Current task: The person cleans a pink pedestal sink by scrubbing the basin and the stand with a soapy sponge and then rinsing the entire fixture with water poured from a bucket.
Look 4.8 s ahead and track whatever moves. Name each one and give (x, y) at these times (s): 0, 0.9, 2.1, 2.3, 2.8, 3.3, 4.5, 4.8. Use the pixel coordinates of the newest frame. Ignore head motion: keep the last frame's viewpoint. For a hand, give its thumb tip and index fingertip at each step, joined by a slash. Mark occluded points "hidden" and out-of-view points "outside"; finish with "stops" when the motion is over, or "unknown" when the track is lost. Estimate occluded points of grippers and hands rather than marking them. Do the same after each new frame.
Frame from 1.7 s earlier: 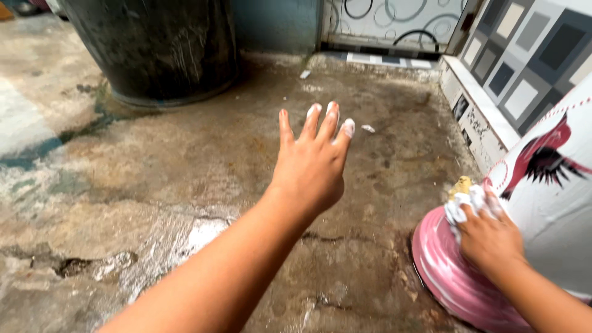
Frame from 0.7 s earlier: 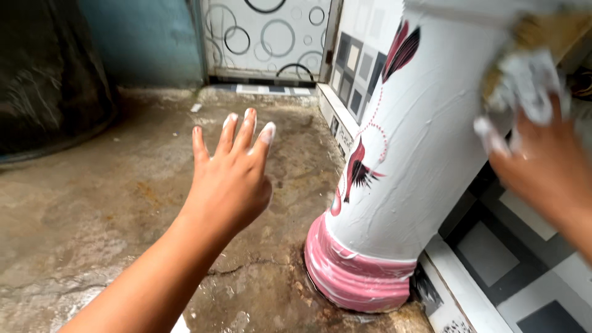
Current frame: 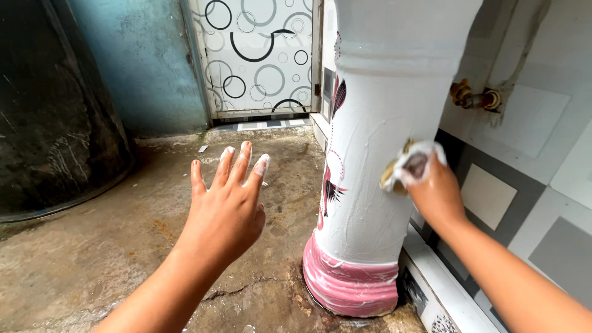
soapy yellow sponge: (403, 168) (407, 251) (433, 179) (422, 112) (408, 235) (377, 133) (517, 58) (511, 58)
left hand: (252, 208)/(260, 155) (250, 214)/(256, 163) (241, 210)/(247, 158) (238, 208)/(245, 156) (227, 202)/(236, 149) (239, 199)/(241, 143) (262, 183)/(249, 125) (262, 179)/(249, 124)
right hand: (401, 175)/(417, 162) (389, 251)/(390, 248) (385, 205)/(421, 170) (393, 167)/(402, 117) (423, 262)/(400, 240) (388, 172)/(377, 150) (463, 104)/(519, 69) (466, 85)/(514, 49)

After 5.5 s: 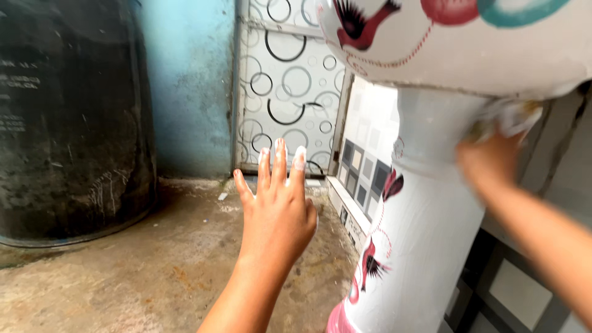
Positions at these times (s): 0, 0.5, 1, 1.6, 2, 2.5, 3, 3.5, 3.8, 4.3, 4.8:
soapy yellow sponge: (504, 118) (449, 98) (494, 99) (451, 103) (586, 103) outside (559, 112) outside outside outside outside
left hand: (304, 199)/(297, 149) (305, 205)/(300, 154) (304, 206)/(299, 155) (306, 202)/(302, 149) (316, 201)/(315, 145) (368, 209)/(375, 145) (473, 148)/(511, 75) (537, 37)/outside outside outside outside
right hand: (468, 139)/(506, 108) (447, 147)/(442, 113) (515, 119)/(516, 110) (472, 93)/(469, 85) (566, 127)/(562, 122) outside (590, 109)/(584, 103) outside outside outside outside

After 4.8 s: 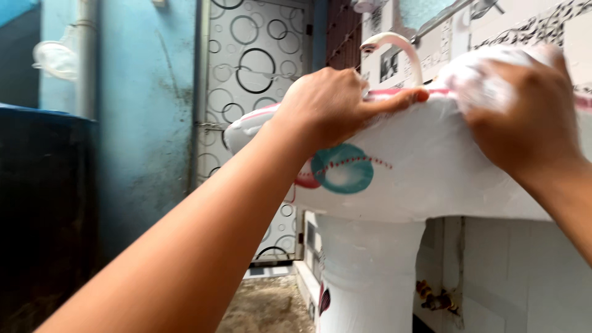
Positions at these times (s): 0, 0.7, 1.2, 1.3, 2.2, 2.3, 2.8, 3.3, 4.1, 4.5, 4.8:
soapy yellow sponge: (490, 65) (405, 119) (443, 253) (456, 284) (417, 221) (367, 214) (235, 207) (271, 196) (326, 187) (353, 169) (361, 176)
left hand: (414, 110)/(336, 128) (408, 135)/(335, 157) (395, 183)/(337, 217) (380, 215)/(345, 244) outside outside (99, 24)/(119, 15) (145, 71)/(161, 62) (235, 107)/(248, 101) (262, 115)/(274, 111) (277, 115)/(289, 110)
right hand: (509, 105)/(510, 106) (430, 145)/(422, 137) (477, 296)/(463, 264) (491, 326)/(471, 295) (459, 244)/(429, 235) (397, 237)/(375, 229) (240, 211)/(235, 211) (270, 199)/(277, 197) (323, 184)/(332, 185) (345, 173)/(351, 174) (351, 179)/(361, 179)

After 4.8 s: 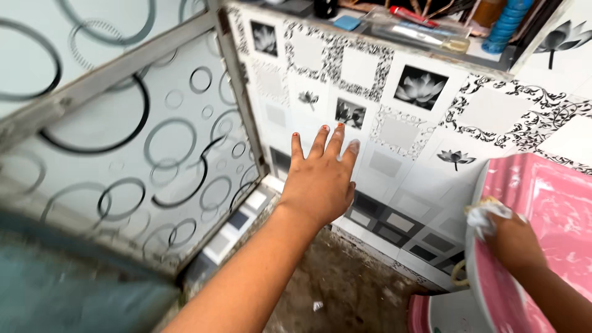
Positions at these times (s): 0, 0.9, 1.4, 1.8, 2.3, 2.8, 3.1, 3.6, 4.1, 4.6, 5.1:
soapy yellow sponge: (485, 214) (524, 190) (538, 235) (511, 230) (557, 132) outside outside outside outside outside outside
left hand: (349, 183)/(352, 141) (423, 93)/(451, 69) (452, 58)/(481, 45) (507, 54)/(548, 44) (560, 48)/outside outside outside outside outside outside outside
right hand: (485, 229)/(486, 218) (511, 209)/(520, 195) (511, 251)/(523, 241) (508, 234)/(517, 230) (547, 127)/(548, 122) (580, 104)/(590, 111) (590, 95)/outside (578, 161)/outside (581, 184)/(583, 189) outside (579, 174)/(570, 180)

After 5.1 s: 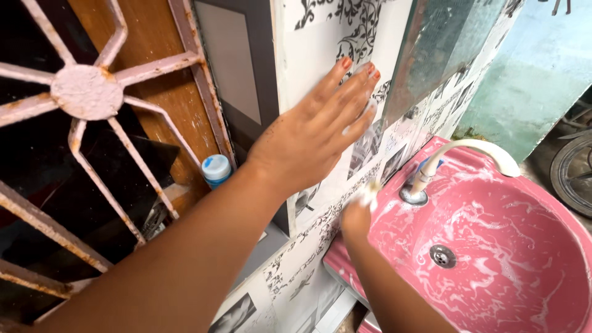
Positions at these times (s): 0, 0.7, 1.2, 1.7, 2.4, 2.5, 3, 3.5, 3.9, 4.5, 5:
soapy yellow sponge: (368, 192) (368, 252) outside (428, 314) (465, 330) outside (448, 319) outside outside outside outside
left hand: (344, 139)/(369, 102) (354, 171)/(377, 134) (324, 287)/(337, 257) (320, 292)/(336, 260) (327, 290)/(343, 258) (330, 289)/(345, 257) (355, 289)/(367, 256) (385, 289)/(398, 256) (402, 293)/(416, 262) (407, 303)/(415, 272) (411, 318)/(398, 279)
right hand: (355, 199)/(352, 203) (383, 290)/(374, 280) outside outside/(428, 331) outside/(451, 324) outside outside/(444, 323) outside/(504, 332) outside outside outside

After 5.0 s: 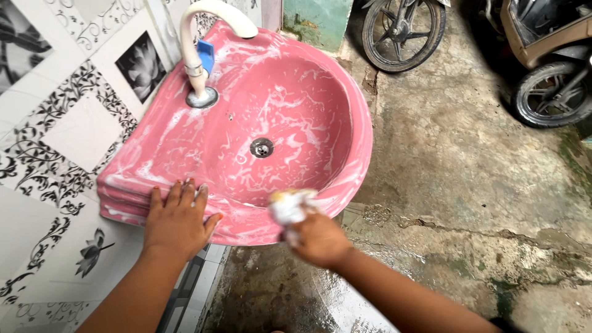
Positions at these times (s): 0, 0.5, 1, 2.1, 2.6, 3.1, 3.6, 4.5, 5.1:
soapy yellow sponge: (290, 204) (329, 174) (270, 213) (170, 174) (183, 170) (320, 198) (257, 215) (276, 145) hidden
left hand: (218, 215)/(202, 186) (210, 219)/(196, 188) (201, 224)/(185, 190) (171, 228)/(162, 189) (164, 226)/(162, 187) (163, 227)/(161, 184) (165, 227)/(163, 183) (410, 186)/(428, 139) outside
right hand: (293, 231)/(289, 222) (325, 191)/(326, 184) (291, 234)/(294, 228) (202, 189)/(198, 186) (214, 186)/(215, 185) (339, 216)/(335, 212) (285, 231)/(281, 229) (447, 207)/(443, 181) outside

